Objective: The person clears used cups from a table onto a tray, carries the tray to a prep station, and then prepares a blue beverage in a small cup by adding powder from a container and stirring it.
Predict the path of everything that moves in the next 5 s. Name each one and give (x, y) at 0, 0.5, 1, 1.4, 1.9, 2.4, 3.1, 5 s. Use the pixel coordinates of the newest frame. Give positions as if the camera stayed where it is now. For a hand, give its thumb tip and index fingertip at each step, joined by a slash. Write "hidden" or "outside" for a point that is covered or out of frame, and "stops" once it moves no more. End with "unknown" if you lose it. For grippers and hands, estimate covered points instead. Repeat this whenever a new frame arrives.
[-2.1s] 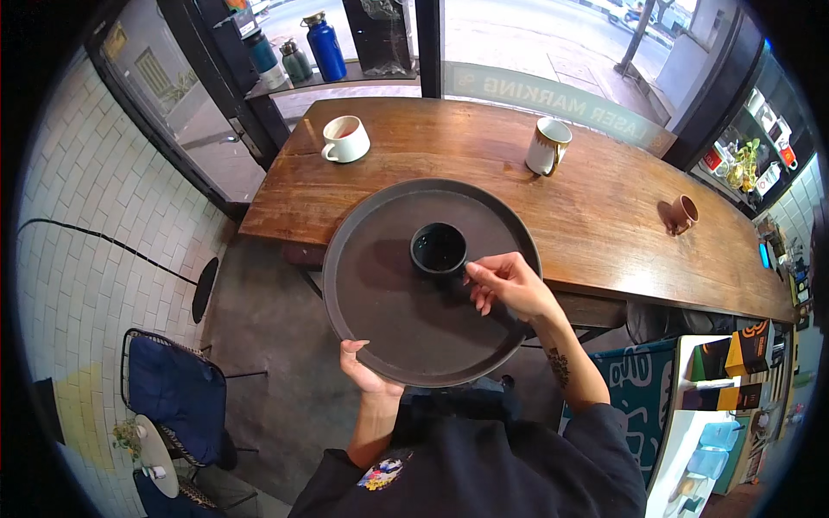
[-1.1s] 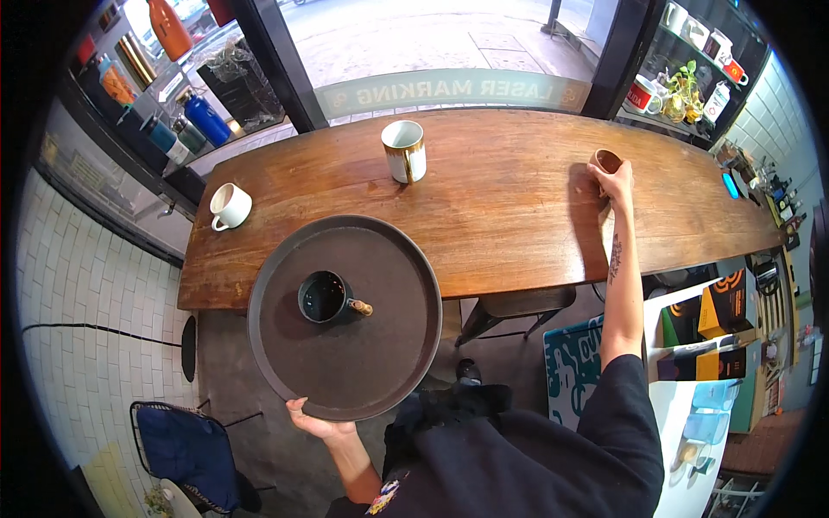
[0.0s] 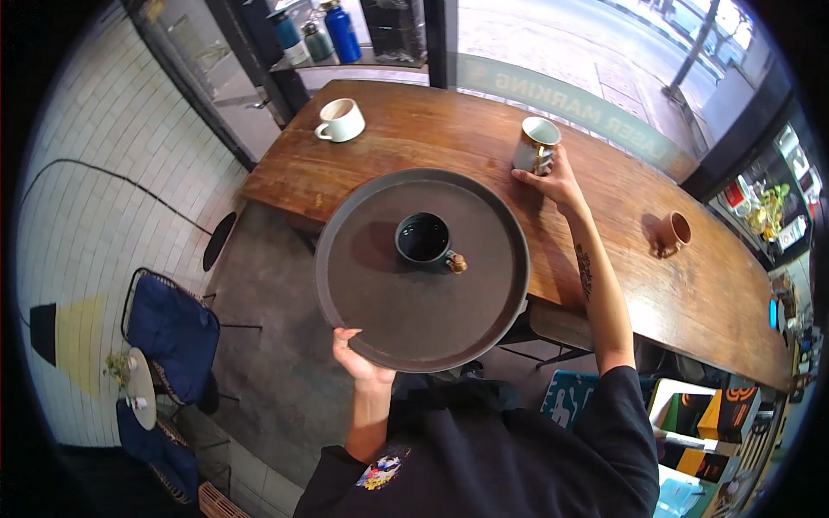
round dark brown serving tray: (422, 269) (421, 270) (419, 271) (410, 285) (343, 355) (294, 373) (333, 377) (309, 402)
black mug with wooden handle: (424, 241) (424, 240) (425, 240) (411, 258) (330, 356) (286, 370) (327, 287) (273, 382)
left hand: (347, 329)/(362, 307) (348, 327)/(364, 303) (348, 329)/(364, 302) (343, 352)/(357, 321) (324, 435)/(316, 405) (293, 442)/(284, 418) (317, 418)/(320, 410) (327, 452)/(322, 446)
right hand: (516, 172)/(543, 141) (518, 162)/(544, 144) (458, 251)/(470, 206) (411, 290)/(428, 224) (348, 380)/(332, 324) (299, 372)/(308, 367) (335, 294)/(336, 300) (283, 378)/(292, 382)

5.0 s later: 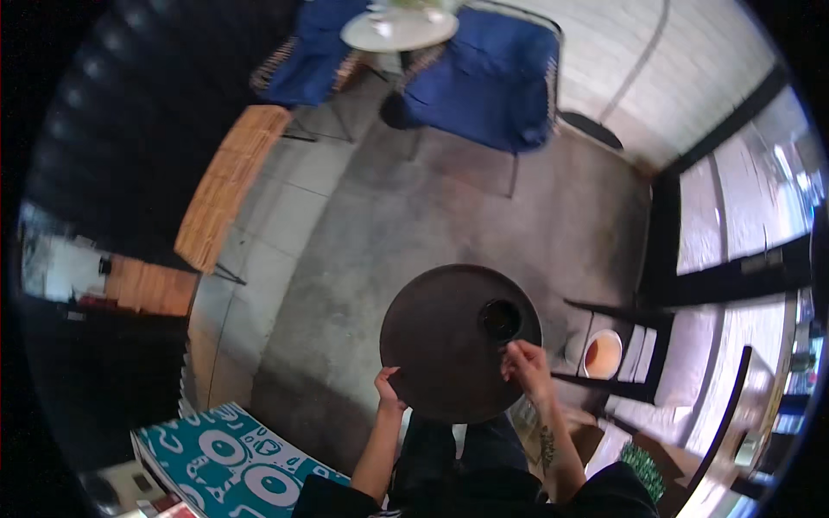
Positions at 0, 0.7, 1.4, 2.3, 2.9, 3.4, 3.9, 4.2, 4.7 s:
round dark brown serving tray: (460, 343) (178, 363) (114, 381) (106, 430) (120, 482) outside outside outside outside
black mug with wooden handle: (500, 320) (179, 370) (134, 383) (118, 431) (131, 483) outside outside outside outside
left hand: (389, 371)/(397, 363) (215, 423)/(215, 412) (151, 425)/(150, 414) (121, 448)/(123, 447) (139, 497)/(140, 495) outside outside outside outside
right hand: (514, 345)/(505, 355) (181, 350)/(189, 343) (115, 329)/(122, 324) (103, 403)/(108, 400) (113, 461)/(117, 457) (152, 517)/(153, 514) outside outside outside

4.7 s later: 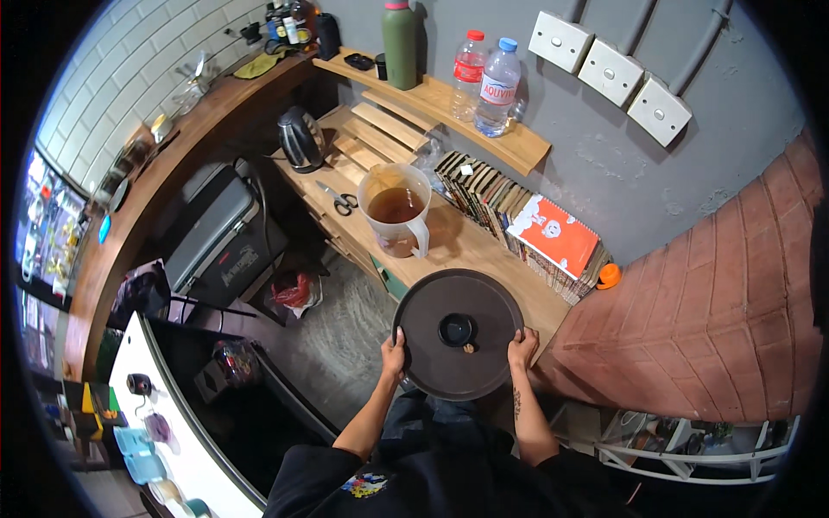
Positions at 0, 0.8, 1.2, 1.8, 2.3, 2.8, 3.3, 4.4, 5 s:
round dark brown serving tray: (459, 334) (481, 296) (473, 301) stops
black mug with wooden handle: (456, 330) (478, 300) (431, 318) (259, 483) outside outside outside outside outside
small teal paper cup: (195, 510) (195, 510) (195, 510) (195, 510) (195, 510) (195, 510) (195, 510) (203, 511) (194, 458)
left hand: (399, 328)/(409, 333) (428, 301)/(416, 313) (380, 341)/(374, 339) (272, 482)/(250, 489) outside outside outside (214, 497)/(209, 513) (204, 453)/(194, 444)
right hand: (519, 332)/(524, 327) (486, 317)/(481, 324) (451, 323)/(456, 332) (262, 472)/(275, 470) outside outside (213, 490)/(203, 479) (222, 478)/(204, 470) (284, 386)/(283, 383)

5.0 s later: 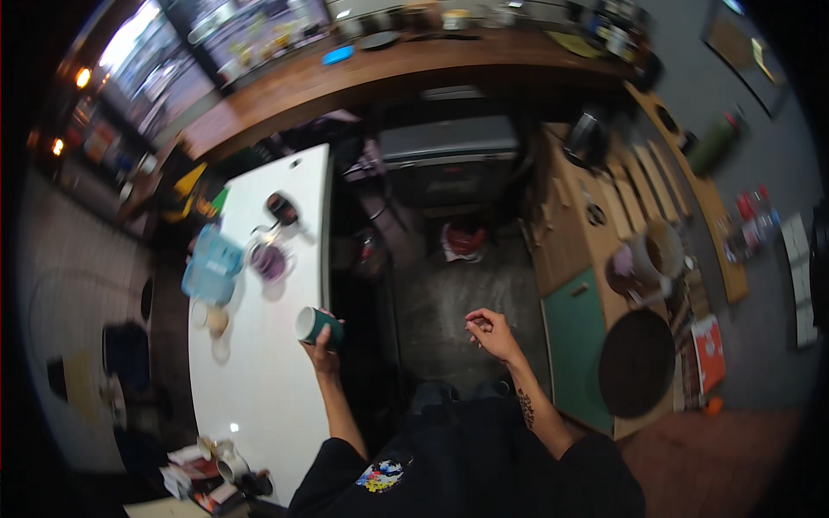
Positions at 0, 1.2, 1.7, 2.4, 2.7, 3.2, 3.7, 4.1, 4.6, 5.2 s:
small teal paper cup: (319, 328) (319, 275) (260, 310) (253, 294) (249, 292) (245, 292) (241, 290) (241, 290) (238, 288) (224, 281)
long metal spoon: hidden hidden hidden (216, 244) (208, 241) (204, 238) (208, 243) (209, 239) (209, 229) (205, 238)
left hand: (328, 328)/(317, 310) (354, 287)/(341, 267) (293, 305)/(277, 305) (279, 290)/(262, 297) (277, 287)/(260, 294) (274, 287)/(257, 293) (272, 287)/(252, 291) (270, 286)/(252, 290) (264, 282)/(249, 287) (245, 267)/(229, 277)
right hand: (468, 324)/(467, 320) (389, 243)/(391, 259) (252, 231)/(251, 228) (218, 236)/(226, 234) (210, 233)/(211, 234) (209, 230)/(210, 230) (211, 234)/(216, 236) (213, 221)/(218, 226) (215, 195)/(218, 205) (208, 194)/(213, 204)

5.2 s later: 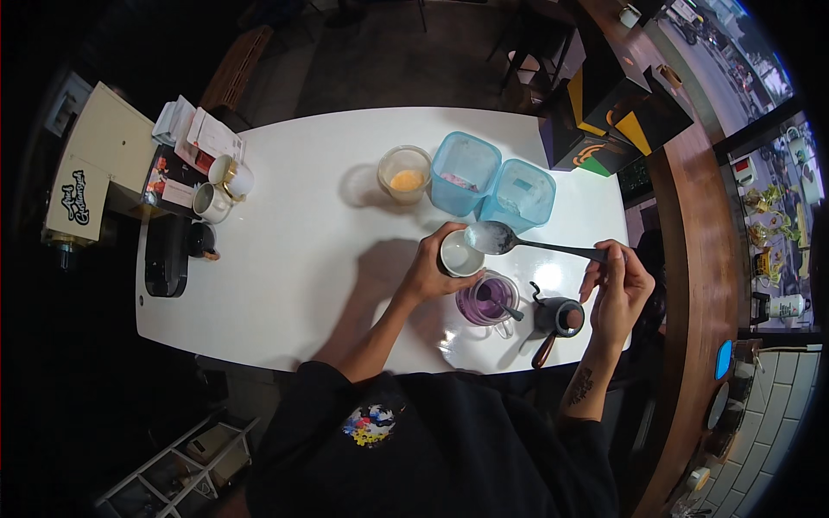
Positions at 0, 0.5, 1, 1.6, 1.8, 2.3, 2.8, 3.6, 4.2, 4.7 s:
small teal paper cup: (460, 255) (457, 258) (441, 267) (427, 273) (427, 272) (428, 268) (426, 285) (398, 294) stops
long metal spoon: (536, 245) (524, 252) (551, 217) (534, 219) stops
small black gooseneck kettle: (558, 316) (558, 316) (558, 316) (558, 316) (558, 316) (561, 307) (560, 284) (472, 281) stops
left hand: (485, 274)/(472, 234) (483, 278)/(470, 238) (459, 286)/(456, 253) (446, 291)/(440, 261) (446, 289)/(439, 259) (449, 287)/(442, 256) (444, 301)/(437, 271) (412, 311)/(410, 279) stops
right hand: (617, 246)/(597, 243) (589, 264)/(574, 259) (606, 231)/(593, 228) (571, 279)/(586, 256) (554, 338)/(587, 308) (545, 333)/(582, 303) (559, 325)/(586, 284) (475, 327)/(473, 279) (466, 332)/(457, 285) (476, 337)/(464, 288)

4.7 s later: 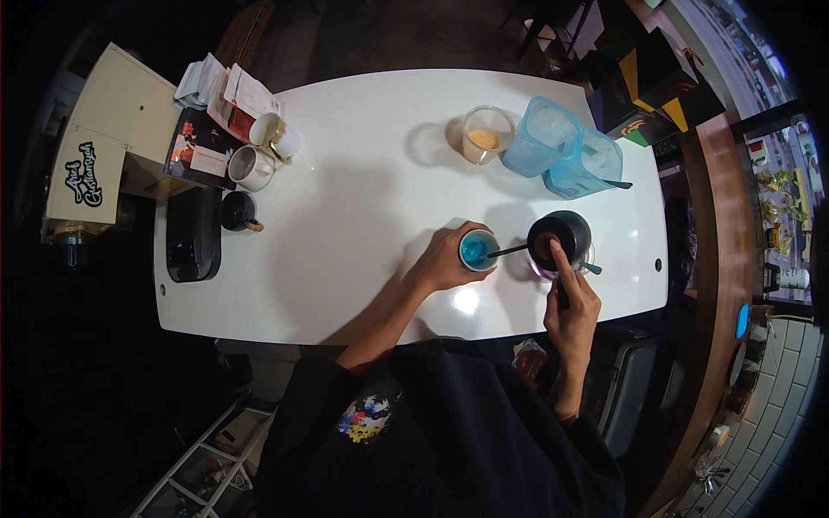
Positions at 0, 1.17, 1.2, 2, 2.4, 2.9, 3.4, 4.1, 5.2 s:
small black gooseneck kettle: (558, 241) (562, 229) (563, 229) (550, 235) (557, 236) (634, 257) (621, 271) (621, 263) (621, 263)
right hand: (563, 291)/(558, 243) (560, 283)/(551, 236) (561, 282)/(553, 236) (552, 279)/(553, 233) (561, 279)/(570, 232) (634, 289)/(669, 262) (617, 292)/(644, 274) (604, 275)/(608, 280) (606, 262)/(604, 279)

